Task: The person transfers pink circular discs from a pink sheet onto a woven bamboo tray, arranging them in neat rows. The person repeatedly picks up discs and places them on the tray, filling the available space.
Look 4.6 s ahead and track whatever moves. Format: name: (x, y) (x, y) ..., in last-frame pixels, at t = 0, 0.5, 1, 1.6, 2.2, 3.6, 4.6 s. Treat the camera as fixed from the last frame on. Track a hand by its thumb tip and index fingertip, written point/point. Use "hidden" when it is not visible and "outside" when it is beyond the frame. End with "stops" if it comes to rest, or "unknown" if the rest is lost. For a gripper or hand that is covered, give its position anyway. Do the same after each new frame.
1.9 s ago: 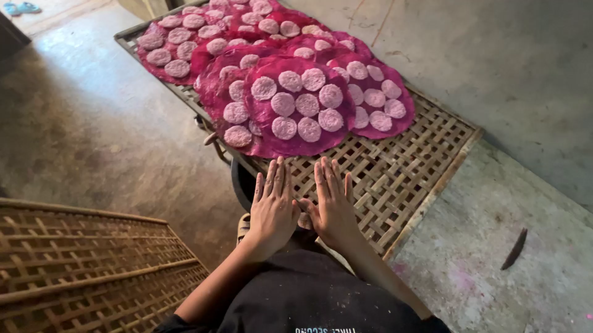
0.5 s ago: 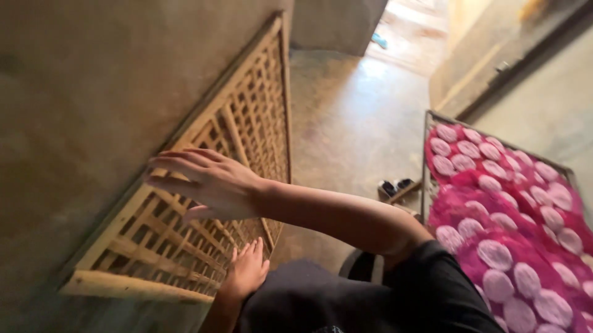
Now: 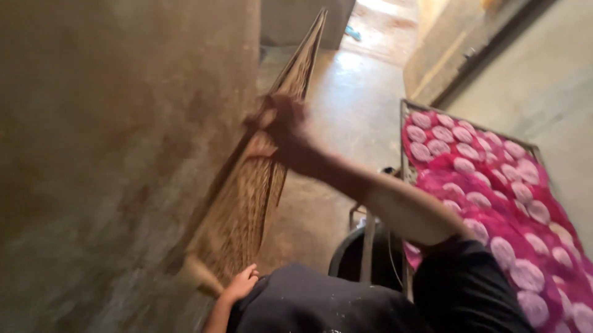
woven bamboo tray: (255, 185) (327, 163) (462, 227) outside outside outside outside
left hand: (258, 276)/(249, 266) (244, 225)/(244, 233) (299, 214)/(309, 217) outside/(373, 325) outside outside (410, 251)/(416, 243)
right hand: (244, 163)/(241, 118) (388, 106)/(395, 97) outside outside unknown

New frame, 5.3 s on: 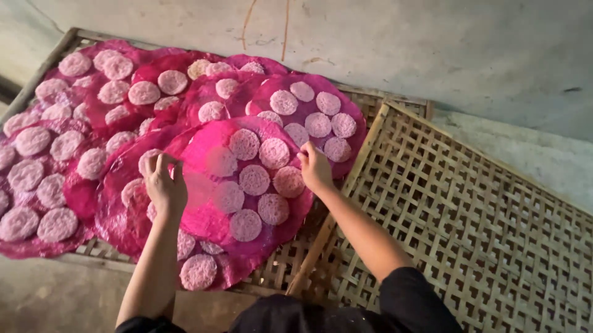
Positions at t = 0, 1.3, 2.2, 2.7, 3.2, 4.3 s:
round magenta sheet: (246, 185) (381, 238) (384, 229) stops
pink disc: (244, 144) (397, 181) (398, 129) stops
pink disc: (221, 161) (369, 204) (394, 168) (419, 137) stops
pink disc: (176, 186) (176, 186) (176, 186) (334, 202) (432, 169) (455, 156)
pink disc: (274, 153) (410, 206) (410, 206) (410, 206) (410, 206) (464, 166)
pink disc: (254, 179) (385, 223) stops
pink disc: (289, 181) (415, 238) stops
pink disc: (228, 197) (359, 232) stops
pink disc: (273, 209) (396, 260) stops
pink disc: (246, 225) (364, 266) stops
left hand: (178, 160)/(172, 160) (365, 199)/(361, 189) (404, 184)/(396, 166) (331, 208)/(330, 196) (402, 182)/(399, 169) (396, 224)/(396, 200)
right hand: (298, 152)/(303, 149) (410, 175)/(406, 174) (403, 163)/(394, 158) (428, 135)/(433, 124) (427, 164)/(419, 159) (467, 166)/(468, 160)

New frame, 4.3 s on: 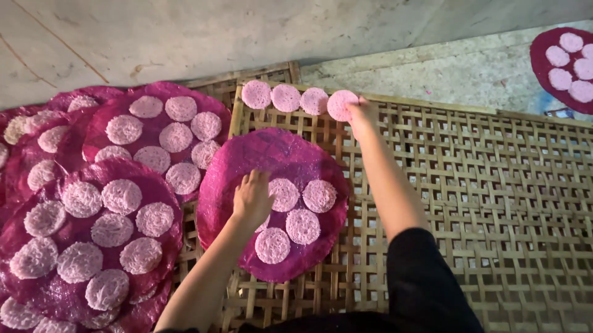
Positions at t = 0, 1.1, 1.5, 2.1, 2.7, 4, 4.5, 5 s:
pink disc: (283, 195) (356, 110) (359, 104) stops
pink disc: (320, 196) (320, 196) (331, 184) (384, 109) stops
pink disc: (261, 220) (261, 220) (261, 220) (261, 220) (331, 160) (405, 109) stops
pink disc: (303, 227) (303, 227) (303, 227) (303, 227) (303, 227) (440, 110) (434, 108) (418, 112)
pink disc: (272, 246) (272, 246) (272, 246) (272, 246) (272, 246) (272, 246) (277, 243) (283, 189)
left hand: (275, 197)/(267, 173) (313, 198)/(308, 179) (335, 188)/(329, 179) (260, 215)/(248, 194) (344, 179)/(331, 165) (307, 226)/(298, 201) (277, 243)/(266, 230) (295, 198)/(278, 181)
right hand: (345, 104)/(345, 97) (362, 109)/(363, 102) (348, 161)/(347, 179) (388, 110)/(386, 109) (340, 162)/(332, 160) (442, 110)/(441, 106) (432, 113)/(449, 108) (291, 178)/(280, 182)

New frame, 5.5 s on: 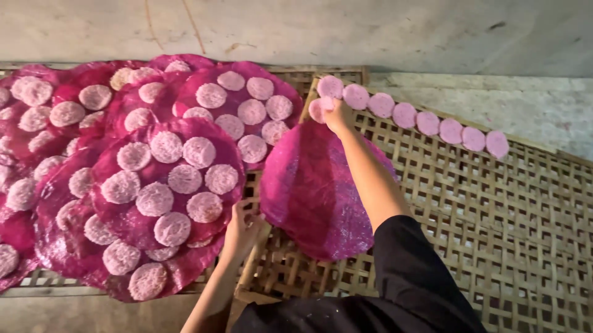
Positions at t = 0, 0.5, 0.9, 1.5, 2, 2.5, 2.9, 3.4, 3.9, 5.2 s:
round magenta sheet: (326, 190) (325, 194) (453, 240) (428, 245) stops
pink disc: (198, 152) (198, 152) (198, 152) (251, 174) (305, 127) (312, 132) stops
pink disc: (167, 147) (167, 147) (167, 147) (167, 147) (167, 147) (258, 155) (296, 156) (306, 171) stops
pink disc: (221, 179) (221, 179) (221, 179) (221, 179) (221, 179) (221, 179) (221, 179) (260, 193) (294, 183) (298, 206)
pink disc: (205, 207) (205, 207) (205, 207) (205, 207) (205, 207) (205, 207) (205, 207) (205, 207) (205, 207) (249, 256)
left hand: (261, 215)/(249, 201) (258, 206)/(248, 196) (197, 162)/(183, 149) (248, 175)/(242, 168) (149, 144)/(137, 138) (263, 157)/(259, 147) (219, 176)/(210, 155) (259, 202)/(250, 188) (184, 185)/(170, 167) (244, 261)/(240, 244)
right hand: (320, 106)/(326, 100) (365, 163)/(369, 162) (495, 246)/(516, 240) (261, 167)/(249, 171) (309, 124)/(315, 115) (290, 144)/(274, 146) (306, 152)/(309, 142) (282, 184)/(266, 187) (300, 179)/(303, 166) (276, 241)/(262, 238)

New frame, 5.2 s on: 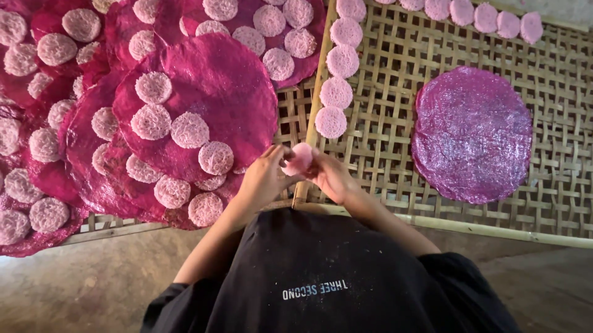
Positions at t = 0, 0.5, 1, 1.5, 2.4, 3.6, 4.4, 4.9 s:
pink disc: (297, 159) (322, 159) (312, 125) stops
pink disc: (190, 130) (190, 130) (318, 187) (299, 189) (323, 205) (304, 159) stops
pink disc: (216, 158) (216, 158) (216, 158) (216, 158) (216, 158) (367, 68) outside outside
pink disc: (153, 88) (153, 88) (153, 88) (153, 88) (153, 88) (153, 88) (153, 88) (246, 80)
left hand: (289, 169)/(283, 154) (193, 138)/(179, 128) (298, 188)/(292, 168) (234, 159)/(222, 140) (266, 167)/(257, 149) (215, 81)/(212, 65) (143, 86)/(130, 81) (234, 94)/(226, 80)
right hand: (316, 149)/(301, 149) (332, 157)/(335, 145) (336, 181)/(321, 178) (313, 195)/(316, 171) (330, 206)/(327, 194) (370, 69)/(367, 64) (352, 16)/outside (262, 67)/(252, 68)

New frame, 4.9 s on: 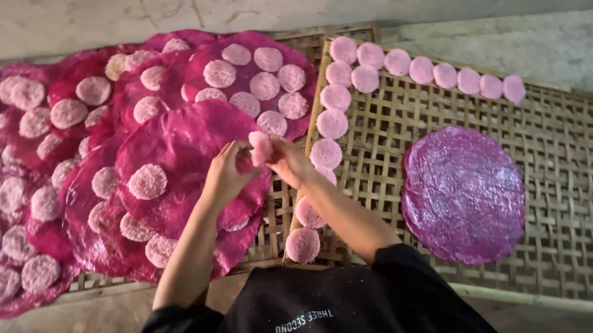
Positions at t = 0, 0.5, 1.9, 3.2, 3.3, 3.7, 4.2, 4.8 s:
round magenta sheet: (193, 168) (193, 168) (206, 167) (465, 196) stops
pink disc: (260, 148) (366, 108) (383, 107) stops
pink disc: (147, 181) (147, 181) (370, 131) (371, 123) stops
pink disc: hidden hidden hidden (329, 173) (357, 160) (360, 147) (366, 150) (366, 150)
pink disc: hidden hidden hidden (250, 201) (250, 201) (250, 201) (328, 196) (362, 182)
left hand: (248, 163)/(242, 149) (149, 179)/(124, 170) (270, 184)/(266, 177) (292, 199)/(286, 179) (265, 186)/(256, 165) (238, 193)/(232, 181) (296, 192)/(290, 178) (197, 160)/(182, 148)
right hand: (277, 136)/(267, 134) (370, 104)/(373, 93) (347, 135)/(358, 137) (346, 177)/(341, 169) (363, 161)/(360, 155) (367, 143)/(370, 135) (332, 190)/(330, 182) (359, 176)/(369, 163)

